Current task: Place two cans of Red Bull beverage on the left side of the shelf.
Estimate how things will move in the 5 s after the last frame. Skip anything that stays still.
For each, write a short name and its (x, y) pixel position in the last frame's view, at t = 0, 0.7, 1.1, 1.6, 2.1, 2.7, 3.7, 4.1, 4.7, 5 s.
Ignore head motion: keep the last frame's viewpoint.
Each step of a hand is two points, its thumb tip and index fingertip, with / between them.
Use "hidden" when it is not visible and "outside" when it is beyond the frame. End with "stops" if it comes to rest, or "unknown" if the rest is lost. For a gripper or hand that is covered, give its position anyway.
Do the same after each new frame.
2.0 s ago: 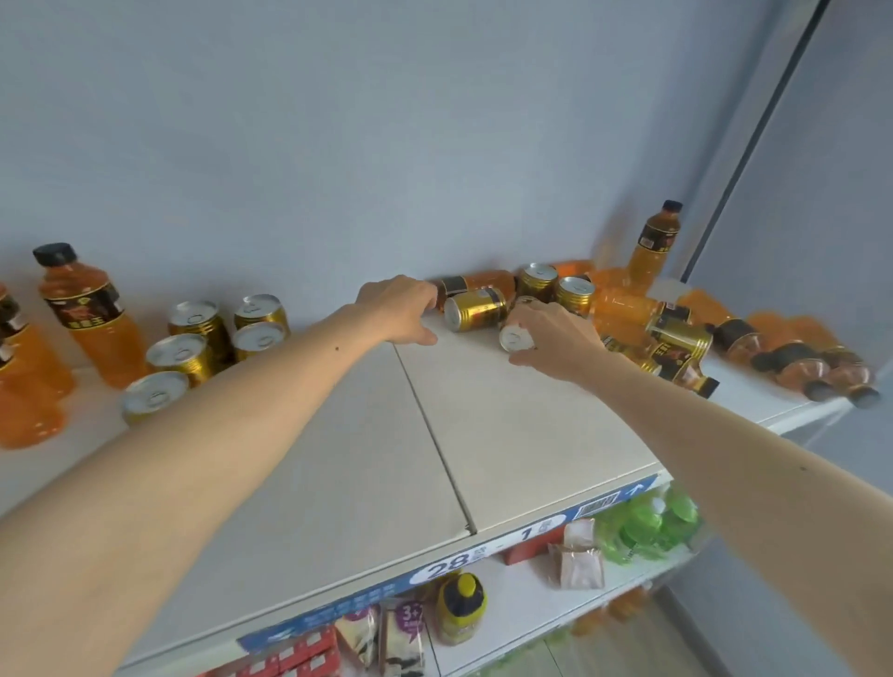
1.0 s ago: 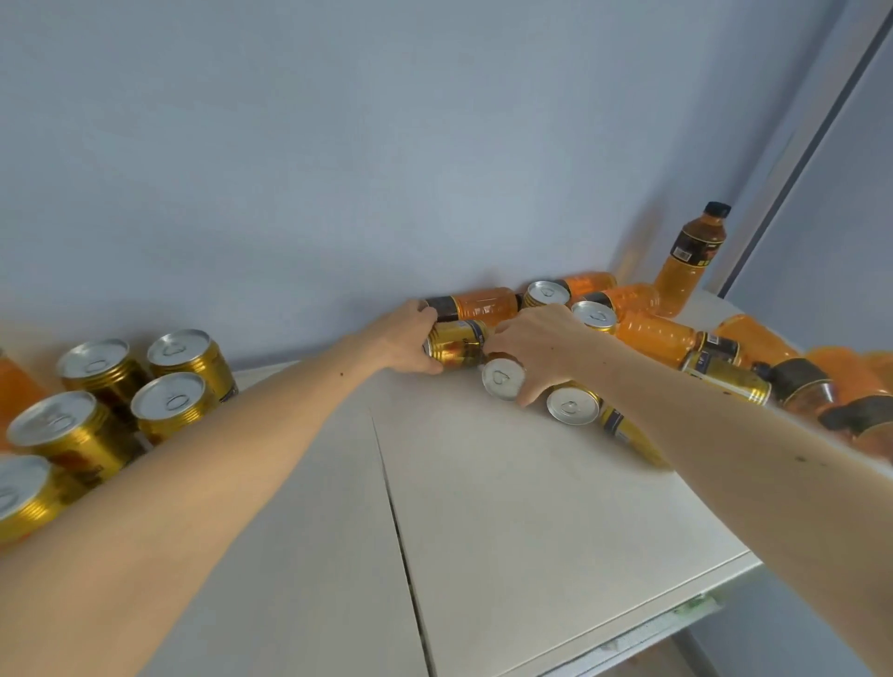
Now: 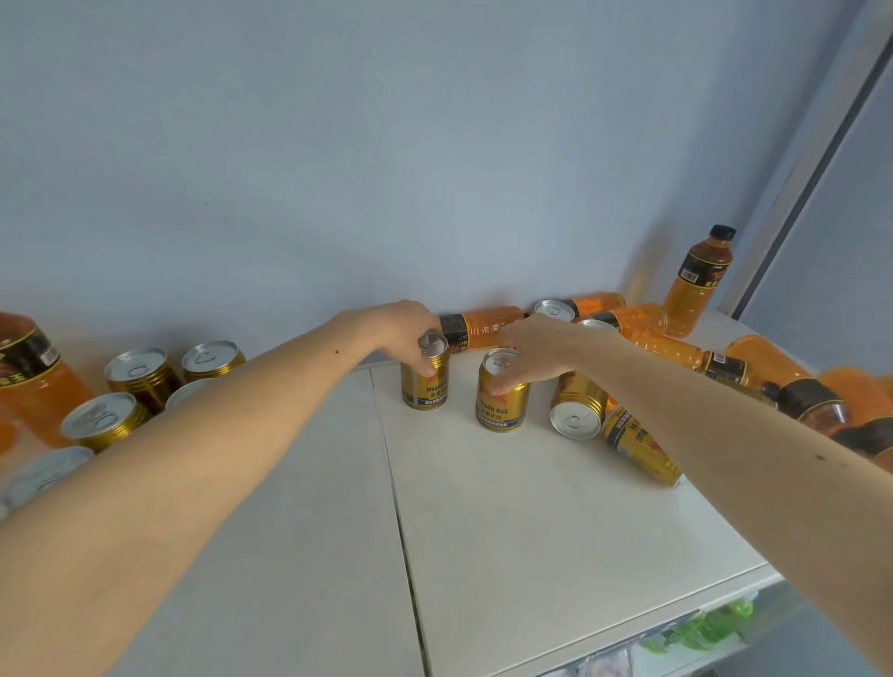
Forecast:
gold Red Bull can: (424, 374) (330, 488) (157, 584) (126, 546) (167, 505) (181, 498) stops
gold Red Bull can: (502, 391) (419, 435) (300, 491) (270, 470) (294, 436) (295, 366) (295, 359) stops
gold Red Bull can: (643, 445) (643, 445) (643, 445) (643, 445) (643, 445) (643, 445) (643, 445) (643, 445) (666, 445) (669, 445)
left hand: (434, 371)/(432, 342) (343, 475)/(323, 435) (184, 560)/(165, 511) (157, 523)/(139, 481) (190, 490)/(211, 398) (219, 350)/(220, 337) (378, 336)/(381, 317) (523, 391)/(520, 362) (605, 398)/(560, 372) (580, 408)/(549, 370)
right hand: (487, 387)/(510, 364) (407, 437)/(414, 393) (278, 503)/(287, 440) (246, 479)/(256, 419) (275, 437)/(287, 383) (290, 363)/(287, 325) (433, 394)/(431, 351) (601, 407)/(597, 371) (661, 491)/(667, 416) (667, 466)/(683, 422)

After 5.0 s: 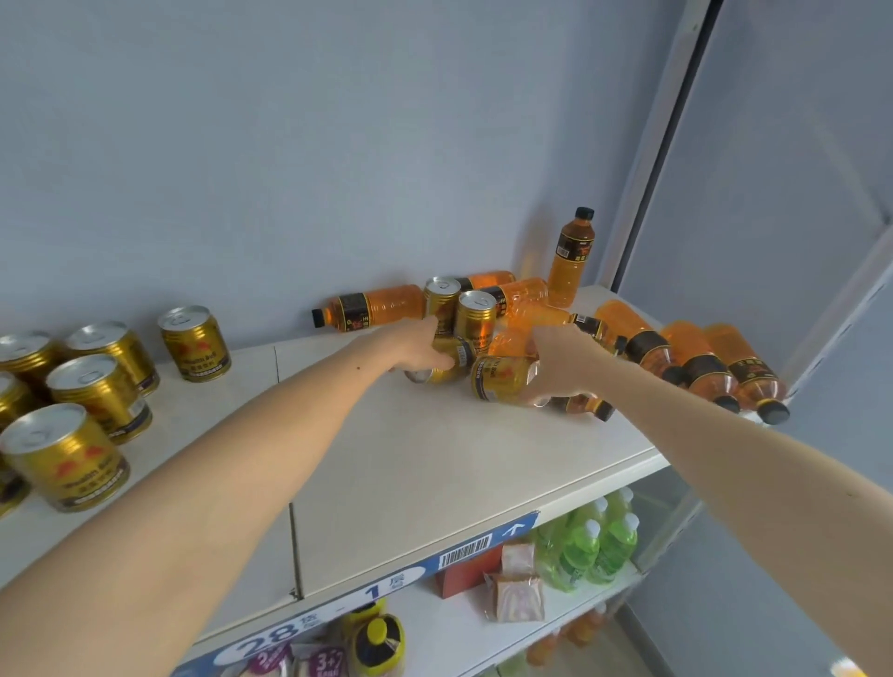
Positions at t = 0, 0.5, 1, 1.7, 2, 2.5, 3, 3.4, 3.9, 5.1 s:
gold Red Bull can: (440, 360) (417, 369) (414, 368) (330, 385) (227, 387) (187, 386) (175, 362) stops
gold Red Bull can: (508, 380) (513, 391) (508, 389) (434, 376) (344, 384) (249, 392) (160, 430) (157, 430) (165, 426) (165, 426)
gold Red Bull can: (442, 303) (442, 303) (442, 303) (442, 303) (442, 303) (442, 303) (442, 303) (442, 303) (442, 303) (424, 322)
left hand: (453, 363)/(432, 333) (444, 356)/(426, 338) (422, 365)/(432, 336) (339, 376)/(336, 345) (233, 377)/(229, 350) (194, 375)/(199, 344) (113, 348)/(129, 326) (115, 340)/(128, 313) (319, 302)/(330, 280) (427, 320)/(436, 294)
right hand: (517, 401)/(532, 365) (503, 373)/(509, 348) (497, 387)/(507, 358) (418, 369)/(440, 346) (326, 376)/(347, 347) (225, 385)/(252, 346) (133, 422)/(169, 385) (115, 424)/(166, 369) (388, 337)/(411, 328) (455, 324)/(466, 305)

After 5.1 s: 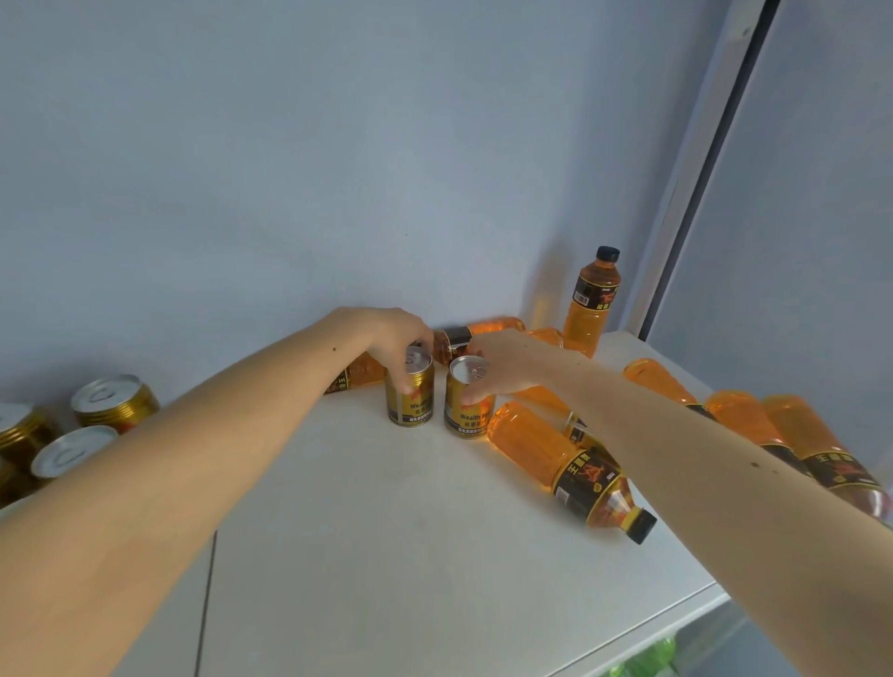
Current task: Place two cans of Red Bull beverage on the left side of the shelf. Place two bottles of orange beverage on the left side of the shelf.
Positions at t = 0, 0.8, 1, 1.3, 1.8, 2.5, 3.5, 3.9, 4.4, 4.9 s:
gold Red Bull can: (410, 388) (258, 443) (157, 497) outside outside outside outside outside hidden hidden
gold Red Bull can: (469, 398) (362, 428) (290, 472) (174, 569) outside outside outside outside stops
left hand: (412, 389)/(426, 353) (250, 448)/(277, 397) (143, 502)/(193, 427) outside/(54, 541) outside outside outside outside (381, 500)/(392, 446) (435, 448)/(438, 406)
right hand: (444, 400)/(462, 369) (339, 429)/(370, 399) (252, 477)/(299, 433) (94, 599)/(188, 514) outside outside outside outside/(147, 593) (500, 558)/(535, 511) (609, 522)/(618, 455)

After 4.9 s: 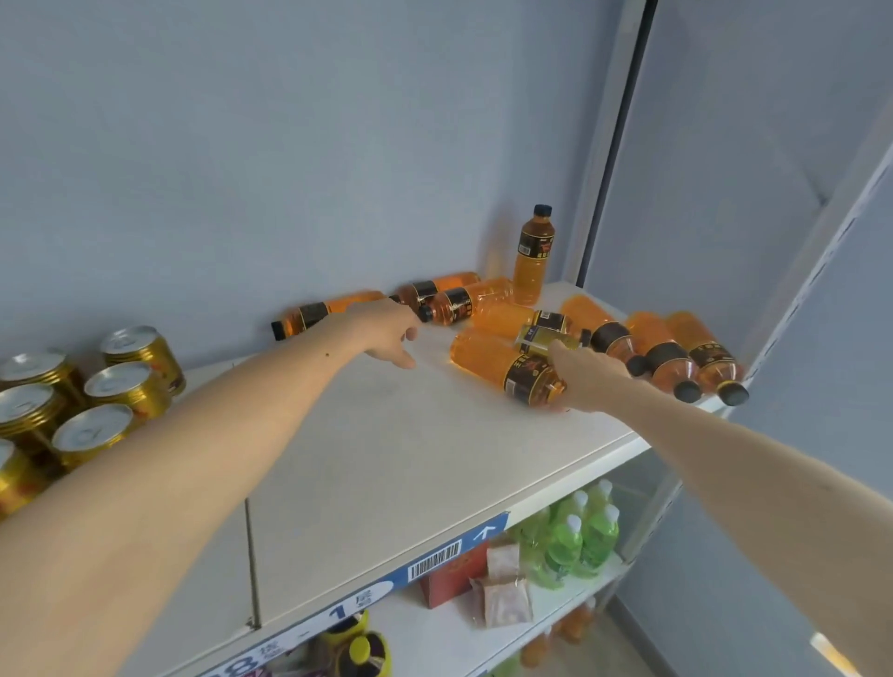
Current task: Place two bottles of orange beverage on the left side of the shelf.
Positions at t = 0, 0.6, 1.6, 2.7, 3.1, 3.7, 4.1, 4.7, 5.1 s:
orange drink bottle with black cap: (326, 313) (344, 311) (340, 298) (324, 312) (308, 342) (128, 555) outside outside outside
orange drink bottle with black cap: (509, 367) (442, 312) (415, 304) (419, 309) (404, 335) (252, 505) outside outside outside
left hand: (414, 361)/(414, 333) (332, 335)/(327, 312) (294, 288)/(294, 273) (337, 261)/(329, 252) (319, 284)/(307, 274) (127, 442)/(119, 420) outside outside outside
right hand: (549, 403)/(554, 355) (460, 264)/(465, 265) (404, 250)/(417, 244) (408, 260)/(424, 253) (388, 280)/(405, 269) (193, 410)/(229, 383) outside outside outside

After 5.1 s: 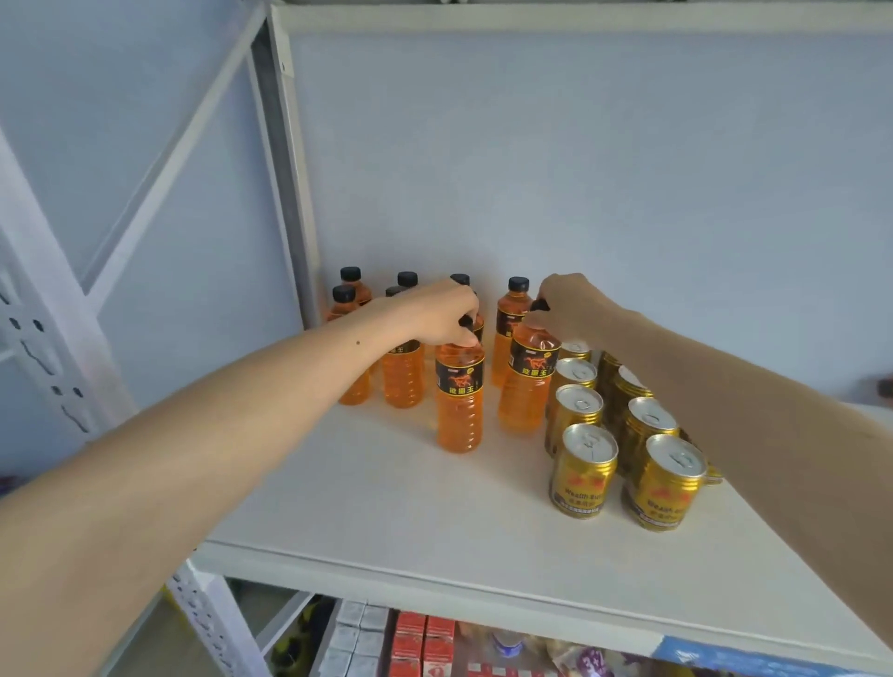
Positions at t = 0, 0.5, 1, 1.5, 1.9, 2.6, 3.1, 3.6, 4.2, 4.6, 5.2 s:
orange drink bottle with black cap: (459, 389) (470, 382) (475, 380) (512, 396) (517, 402) (519, 420) stops
orange drink bottle with black cap: (529, 371) (519, 361) (518, 360) (535, 337) hidden hidden hidden hidden hidden hidden hidden
left hand: (479, 337)/(473, 321) (488, 330)/(483, 318) (495, 331)/(487, 323) (537, 344)/(527, 329) (545, 354)/(543, 327) (819, 414)/(819, 375) outside outside/(891, 382) outside/(885, 387) outside outside
right hand: (523, 312)/(542, 311) (509, 306)/(521, 300) (507, 304)/(525, 307) (569, 298)/(589, 316) (594, 315)/(616, 314) (883, 445)/outside outside outside outside outside outside

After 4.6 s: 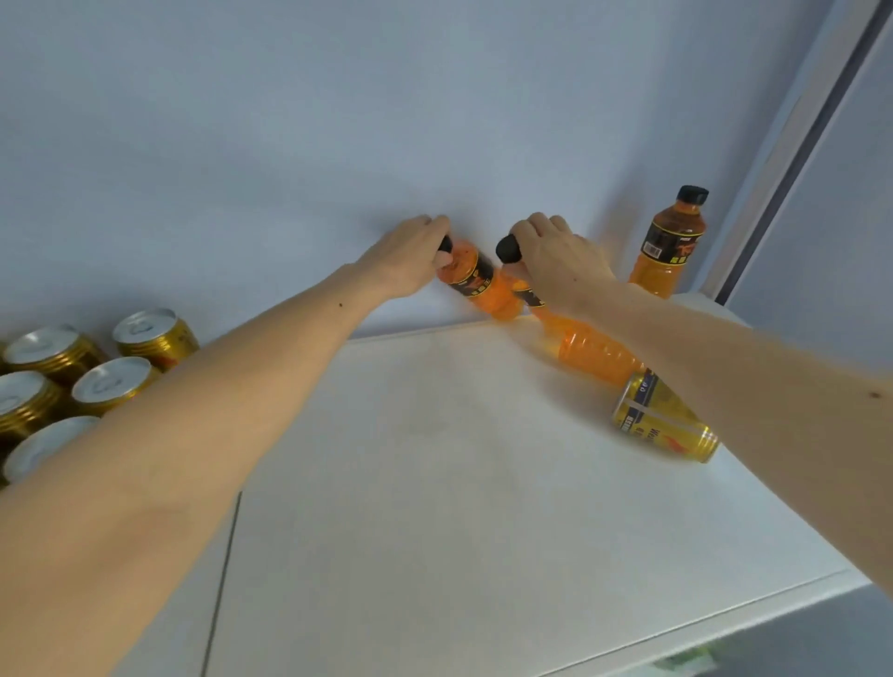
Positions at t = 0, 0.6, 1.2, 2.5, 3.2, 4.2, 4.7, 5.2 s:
orange drink bottle with black cap: (477, 278) (382, 308) (368, 320) hidden outside outside outside outside
orange drink bottle with black cap: (544, 299) (486, 303) (481, 308) hidden outside outside outside outside
left hand: (444, 252)/(436, 242) (388, 237)/(386, 233) (373, 251)/(353, 244) unknown
right hand: (505, 258)/(518, 233) (480, 236)/(496, 227) (466, 241)/(492, 232) unknown

